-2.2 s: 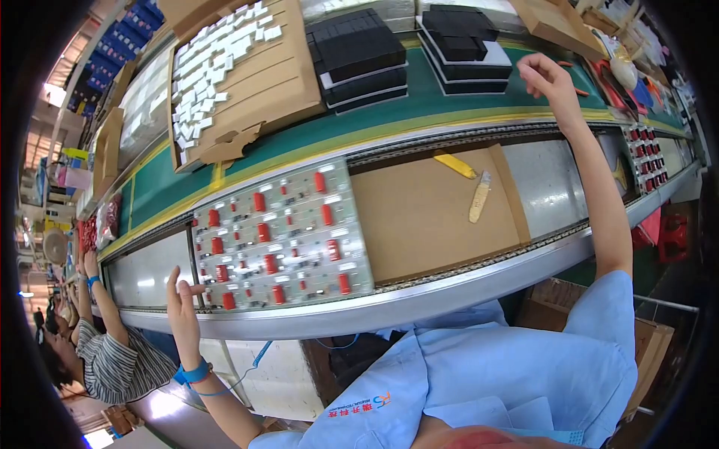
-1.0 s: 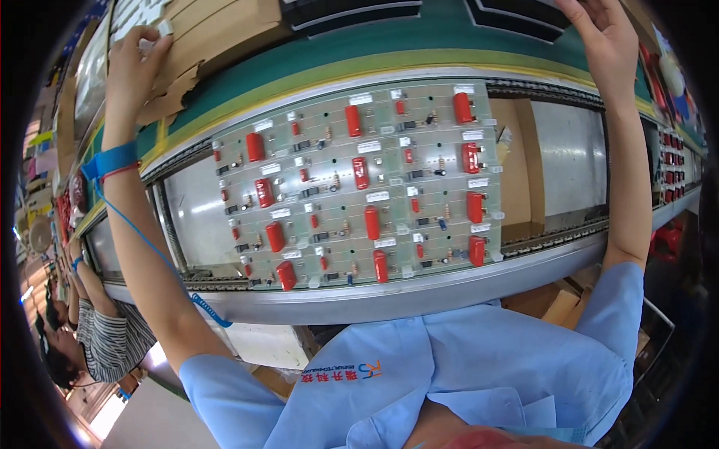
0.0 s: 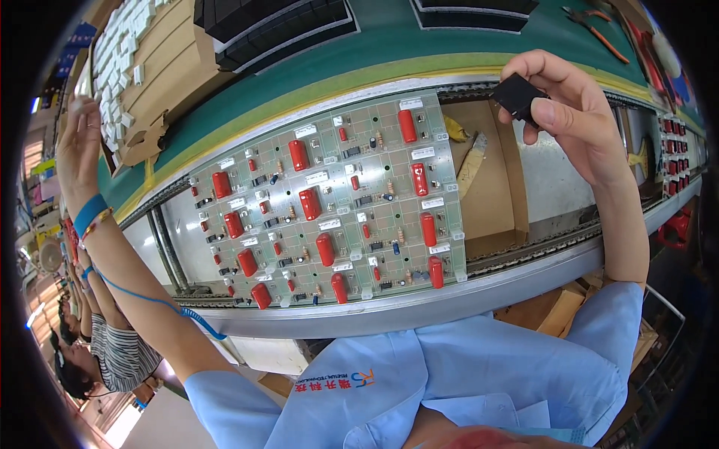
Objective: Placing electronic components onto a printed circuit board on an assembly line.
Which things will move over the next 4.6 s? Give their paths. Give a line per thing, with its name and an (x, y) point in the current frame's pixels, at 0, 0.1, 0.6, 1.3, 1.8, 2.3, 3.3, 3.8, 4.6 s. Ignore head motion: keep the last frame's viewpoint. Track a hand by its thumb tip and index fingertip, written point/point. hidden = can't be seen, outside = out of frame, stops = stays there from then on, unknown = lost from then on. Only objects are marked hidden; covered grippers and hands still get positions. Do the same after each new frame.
small white box capacitor: (79, 119) (72, 126) (183, 48) (429, 85) (430, 89) stops
small white box capacitor: hidden hidden hidden hidden hidden hidden (277, 125) (289, 140) (293, 149)
black rectangular relay: (517, 95) (513, 94) (507, 91) (519, 96) (513, 100) (476, 102) (449, 115) stops
left hand: (75, 114)/(81, 94) (71, 123)/(74, 105) (167, 70)/(193, 26) (429, 87)/(433, 72) (436, 92)/(443, 77) (430, 61)/(408, 41) (275, 140)/(288, 106) (271, 155)/(285, 128) (281, 163)/(293, 138)
right hand: (539, 110)/(504, 77) (536, 106)/(500, 76) (532, 98)/(496, 76) (540, 108)/(503, 82) (523, 105)/(499, 82) (491, 111)/(478, 76) (482, 129)/(462, 97) (485, 125)/(462, 95) (487, 127)/(462, 94)

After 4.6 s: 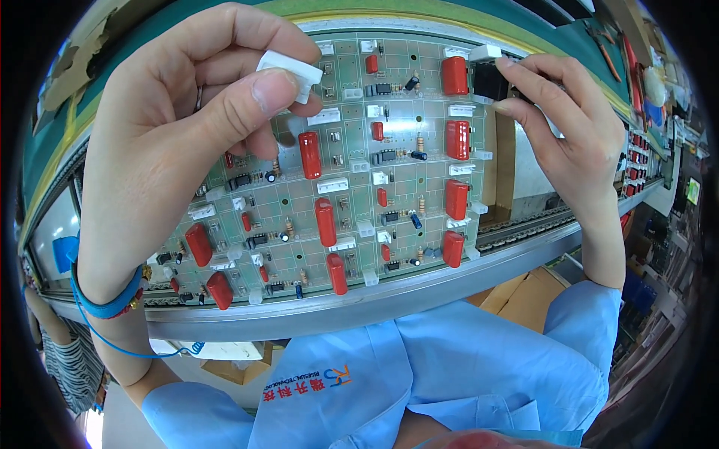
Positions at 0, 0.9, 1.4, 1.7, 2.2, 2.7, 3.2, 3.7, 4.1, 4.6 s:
small white box capacitor: (290, 75) (480, 100) (482, 101) (489, 105) stops
black rectangular relay: hidden (571, 117) (581, 129) (520, 139) (494, 132) (491, 136) (489, 134) (491, 140) (497, 138) (497, 138)
left hand: (282, 88)/(287, 61) (480, 110)/(508, 92) (482, 114)/(508, 100) (420, 78)/(446, 30) (253, 120)/(257, 60) (242, 133)/(249, 68) (246, 133)/(261, 68) (257, 123)/(271, 54) (195, 108)/(213, 44) unknown
right hand: (512, 103)/(504, 63) (581, 125)/(560, 90) (578, 118)/(566, 104) (521, 155)/(517, 121) (510, 142)/(503, 115) (515, 145)/(508, 119) (519, 144)/(505, 113) (521, 147)/(510, 118) (605, 74)/(608, 39) unknown

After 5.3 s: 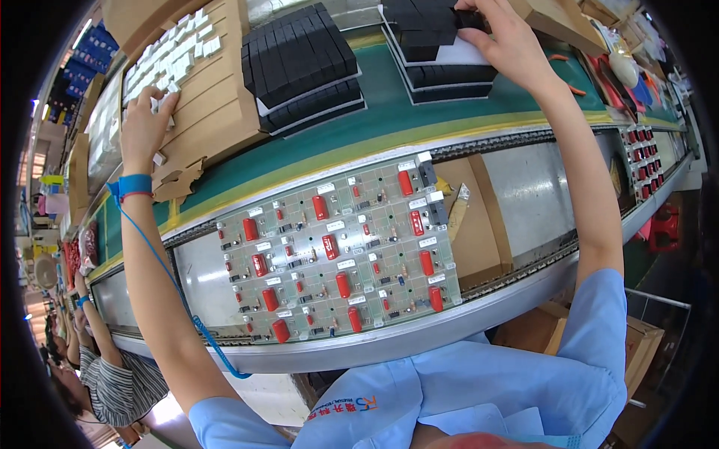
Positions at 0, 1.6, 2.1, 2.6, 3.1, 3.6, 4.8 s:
small white box capacitor: hidden (183, 88) (435, 228) (436, 228) (435, 228) (434, 228) (453, 215)
black rectangular relay: (467, 20) (511, 123) (510, 178) (492, 204) (472, 230) (479, 229) (457, 237)
left hand: (171, 95)/(157, 93) (183, 95)/(193, 87) (428, 235)/(441, 219) (422, 232)/(437, 220) (414, 242)/(443, 234) (427, 238)/(439, 228) (307, 223)/(312, 211)
right hand: (468, 33)/(467, 9) (562, 130)/(541, 123) (532, 175)/(499, 170) (530, 189)/(500, 184) (478, 239)/(466, 211) (489, 226)/(478, 202) (464, 258)/(463, 228)

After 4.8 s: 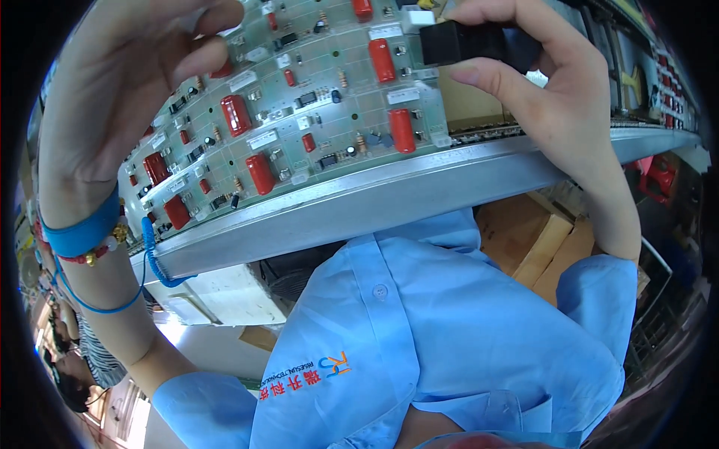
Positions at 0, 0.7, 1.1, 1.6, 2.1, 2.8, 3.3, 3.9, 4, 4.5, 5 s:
small white box capacitor: hidden hidden hidden (331, 24) (413, 75) (416, 83) (417, 83) (419, 82) (452, 73) stops
black rectangular relay: (485, 43) (486, 47) (481, 46) (517, 40) (525, 62) (509, 84) (501, 101) (465, 110) (466, 119) (460, 111) (456, 113)
black rectangular relay: (521, 49) hidden hidden (545, 87) (561, 91) hidden hidden (541, 117) (530, 139) (522, 144) (515, 149)
left hand: (202, 47)/(206, 27) (176, 132)/(168, 117) (162, 153)/(154, 142) (202, 149)/(189, 132) (405, 99)/(417, 69) (425, 95)/(459, 83) (404, 83)/(423, 63) (396, 122)/(410, 87) (397, 79)/(405, 43) (225, 89)/(223, 50) (232, 95)/(229, 47)
right hand: (458, 76)/(457, 29) (481, 59)/(454, 19) (480, 55)/(443, 19) (525, 52)/(495, 18) (539, 53)/(508, 28) (518, 85)/(497, 57) (521, 102)/(504, 59) (505, 137)/(496, 80) (486, 139)/(472, 92) (486, 126)/(463, 98) (489, 125)/(458, 93)

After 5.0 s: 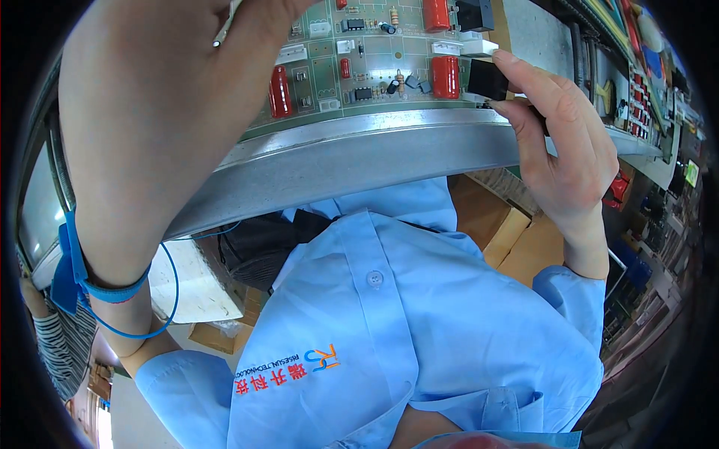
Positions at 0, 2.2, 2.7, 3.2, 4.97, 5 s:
black rectangular relay: (539, 119) (380, 57) (424, 46) (446, 36) (467, 68) (460, 67)
right hand: (509, 98)/(503, 59) (412, 106)/(384, 59) (444, 103)/(421, 52) (459, 89)/(438, 39) (538, 170)/(549, 153) (538, 169)/(549, 154)

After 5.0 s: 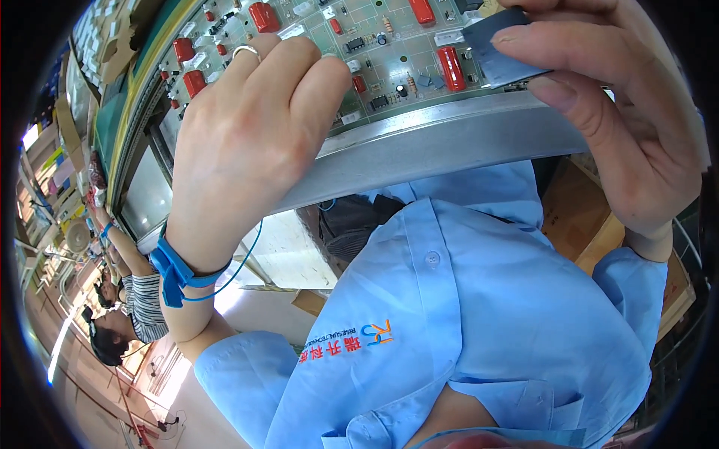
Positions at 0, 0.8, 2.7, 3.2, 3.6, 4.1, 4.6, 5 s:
black rectangular relay: (503, 47) (375, 86) stops
black rectangular relay: hidden hidden hidden hidden hidden outside (384, 7) outside
left hand: (280, 106)/(317, 76) (196, 75)/(194, 60) (279, 28)/(286, 5) (287, 30)/outside (212, 43)/(212, 11) (177, 94)/(170, 78) (208, 78)/(201, 65) (115, 73)/(113, 64)
right hand: (615, 162)/(619, 141) (407, 94)/(346, 77) unknown

